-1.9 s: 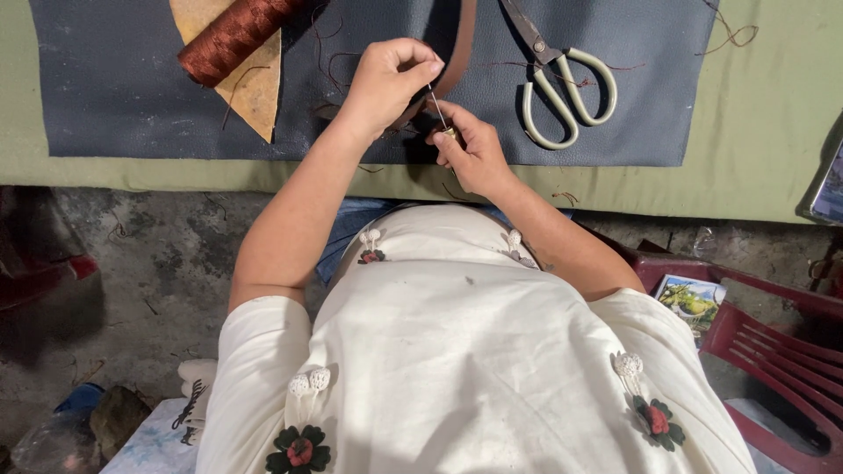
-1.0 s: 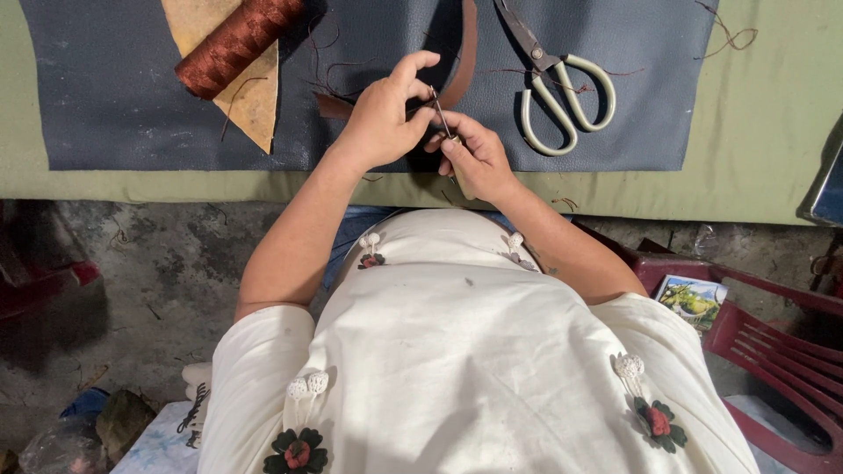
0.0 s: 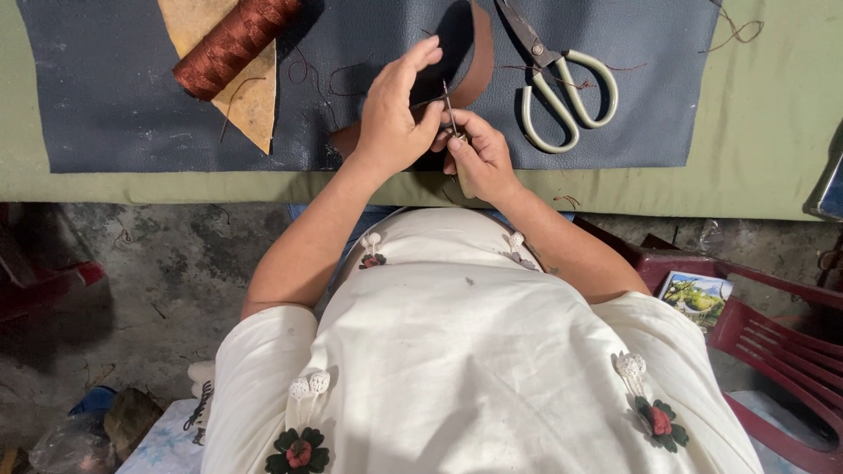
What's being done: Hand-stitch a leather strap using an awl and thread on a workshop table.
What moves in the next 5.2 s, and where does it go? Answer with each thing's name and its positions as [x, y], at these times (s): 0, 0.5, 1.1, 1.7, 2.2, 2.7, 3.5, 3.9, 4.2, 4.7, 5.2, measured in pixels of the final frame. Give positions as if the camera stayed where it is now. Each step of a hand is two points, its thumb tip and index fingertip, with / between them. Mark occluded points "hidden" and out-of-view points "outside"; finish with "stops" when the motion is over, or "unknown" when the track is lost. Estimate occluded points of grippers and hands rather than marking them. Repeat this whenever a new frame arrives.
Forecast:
brown leather strap: [445, 103] [446, 103] [445, 113] [434, 98] [433, 106] [440, 107] [441, 111] [440, 88] [437, 85] [440, 87] [424, 80]
wooden-handled awl: [458, 140] [458, 142] [451, 145] [456, 146] [457, 148] [456, 149] [453, 146] [448, 131] [447, 129] [463, 130] [447, 124]
left hand: [435, 101]/[435, 45] [437, 105]/[445, 91] [433, 111]/[414, 121] [421, 113]/[402, 109] [431, 111]/[436, 66] [435, 113]/[430, 119] [433, 102]/[431, 113] [425, 71]/[423, 93] [421, 68]/[420, 90] [427, 70]/[423, 90] [418, 61]/[416, 82]
right hand: [453, 139]/[440, 118] [452, 141]/[440, 121] [446, 146]/[475, 91] [444, 147]/[448, 106] [446, 148]/[449, 107] [448, 149]/[455, 100] [444, 145]/[449, 98] [438, 130]/[458, 73] [438, 131]/[456, 71] [448, 132]/[442, 111] [436, 129]/[428, 93]

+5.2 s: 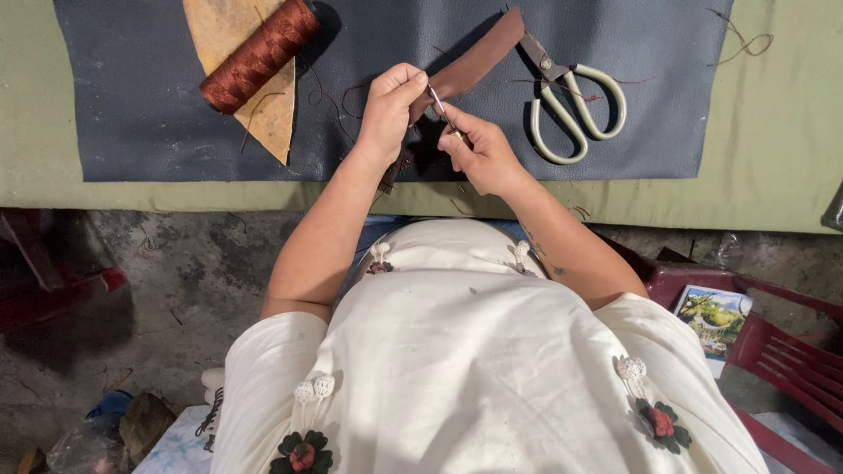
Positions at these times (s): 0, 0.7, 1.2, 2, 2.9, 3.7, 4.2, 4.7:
brown leather strap: [432, 92] [434, 92] [437, 98] [440, 102] [440, 109] [440, 110] [434, 108] [356, 52]
wooden-handled awl: [454, 134] [468, 122] [466, 133] [484, 125] [481, 114] [712, 103] [819, 149] outside
length of brown thread: [340, 103] [431, 81] [435, 84] [443, 87] [451, 93] [567, 82] [622, 92] [352, 85]
left hand: [426, 74]/[424, 95] [426, 93]/[439, 88] [432, 92]/[436, 92] [431, 93]/[440, 93] [435, 98]/[443, 99] [435, 101]/[442, 100] [431, 99]/[439, 95] [342, 64]/[363, 70]
right hand: [443, 138]/[436, 104] [453, 126]/[452, 104] [453, 129]/[445, 118] [468, 131]/[466, 112] [467, 115]/[461, 104] [728, 56]/[725, 45] outside [841, 75]/[829, 108]

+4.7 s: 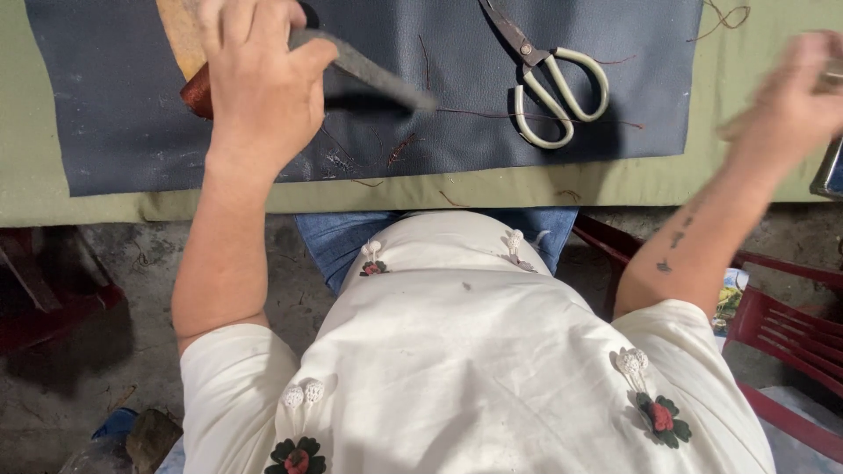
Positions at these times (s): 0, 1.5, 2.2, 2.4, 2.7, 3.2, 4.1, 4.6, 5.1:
brown leather strap: [319, 45] [412, 62] [401, 76] [401, 73] [406, 76] [404, 76] [413, 64] stops
wooden-handled awl: [827, 79] [451, 128] [432, 136] [437, 134] [436, 135] [438, 137] [438, 124] [433, 115] [428, 109]
left hand: [306, 57]/[328, 63] [387, 56]/[399, 57] [392, 91]/[385, 100] [386, 87]/[383, 96] [387, 85]/[399, 85] [392, 88]/[402, 83] [402, 81]/[405, 74] [408, 77]/[409, 54] [406, 76]/[409, 60]
right hand: [808, 40]/[799, 74] [436, 135]/[442, 101] [428, 147]/[424, 120] [435, 144]/[427, 119] [433, 144]/[429, 118] [435, 145]/[430, 119] [436, 132]/[431, 98] [431, 129]/[429, 94] [427, 124]/[424, 88]

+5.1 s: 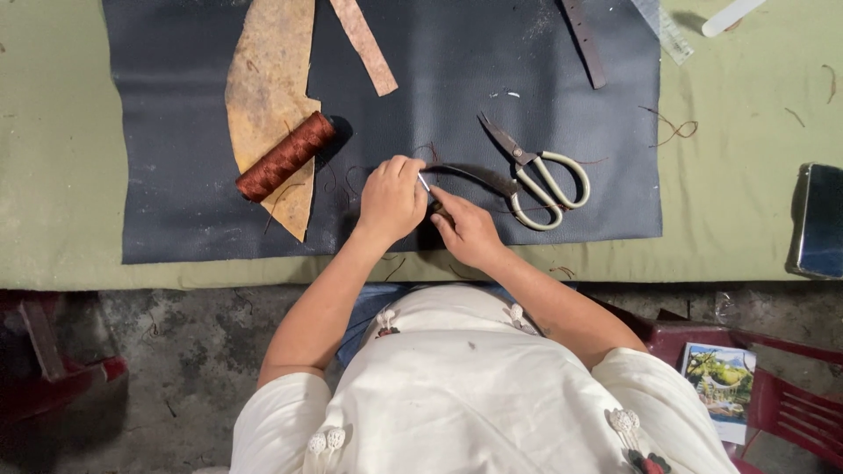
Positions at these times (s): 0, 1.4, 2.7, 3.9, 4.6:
brown leather strap: [427, 167] [426, 168] [417, 177] [421, 180] [420, 184]
length of brown thread: [350, 182] [350, 182] [360, 195] [375, 168] [330, 188]
left hand: [419, 179]/[422, 167] [421, 177]/[417, 177] [335, 204]/[340, 196] [360, 165]/[370, 162] [404, 187]/[415, 175]

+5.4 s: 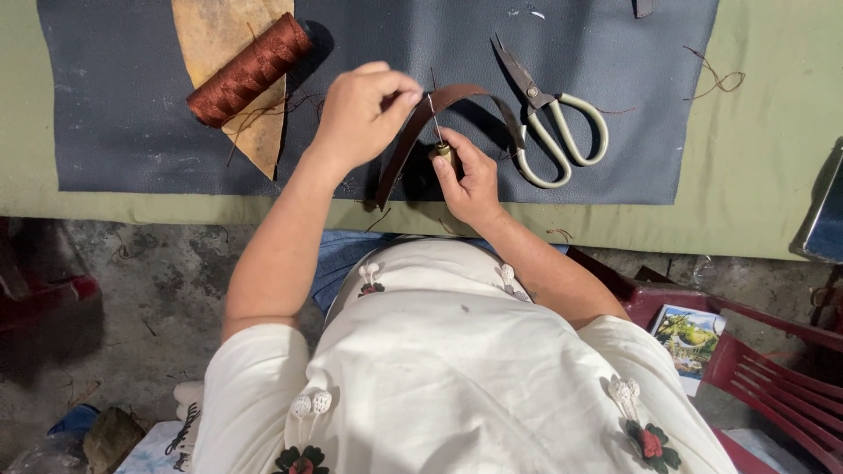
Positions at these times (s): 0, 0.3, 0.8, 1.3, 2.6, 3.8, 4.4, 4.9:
brown leather strap: [428, 104] [427, 103] [436, 102] [444, 102] [444, 102] [445, 116] [441, 112] [446, 108]
wooden-handled awl: [443, 149] [442, 147] [442, 143] [446, 145] [455, 148] [471, 162] [468, 135] [469, 138]
left hand: [414, 92]/[420, 98] [411, 128]/[413, 119] [422, 117]/[427, 104] [454, 146]/[441, 115] [430, 100]/[435, 109] stops
right hand: [439, 157]/[439, 131] [442, 154]/[440, 128] [441, 154]/[442, 125] [446, 155]/[447, 127] [446, 150]/[444, 113] [471, 159]/[451, 127] [460, 140]/[453, 116] [462, 137]/[457, 128]

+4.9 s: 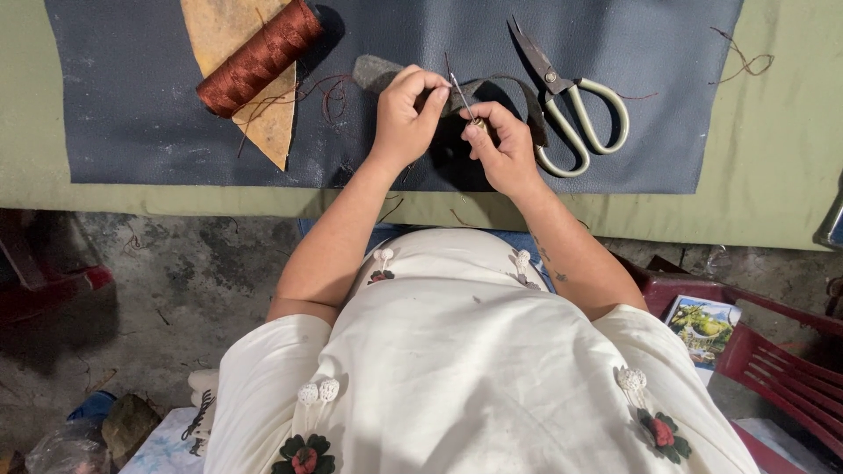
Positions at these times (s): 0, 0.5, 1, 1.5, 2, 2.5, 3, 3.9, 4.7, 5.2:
brown leather strap: [454, 95] [447, 88] [445, 87] [446, 95] [445, 92] [425, 78] [333, 67] [433, 114] [448, 114] [450, 118]
wooden-handled awl: [478, 126] [482, 125] [480, 131] [475, 127] [682, 117] [711, 121] [565, 138] [517, 141] [481, 150] [478, 154]
length of brown thread: [335, 92] [448, 82] [446, 86] [445, 83] [562, 86] [576, 101] [327, 110] stops
left hand: [443, 88]/[446, 94] [435, 85]/[439, 84] [435, 86]/[439, 84] [439, 89]/[442, 90] [436, 88]/[440, 88] [420, 86]/[414, 84] [348, 90]/[314, 56] [446, 122]/[456, 97] [448, 118]/[453, 105] [446, 116]/[452, 109]
right hand: [470, 125]/[465, 116] [474, 127]/[468, 115] [469, 137]/[464, 125] [466, 130]/[461, 118] [684, 105]/[682, 94] [726, 106]/[724, 90] [536, 134]/[553, 100] [489, 144]/[489, 147] [482, 159]/[467, 145] [471, 157]/[460, 135]

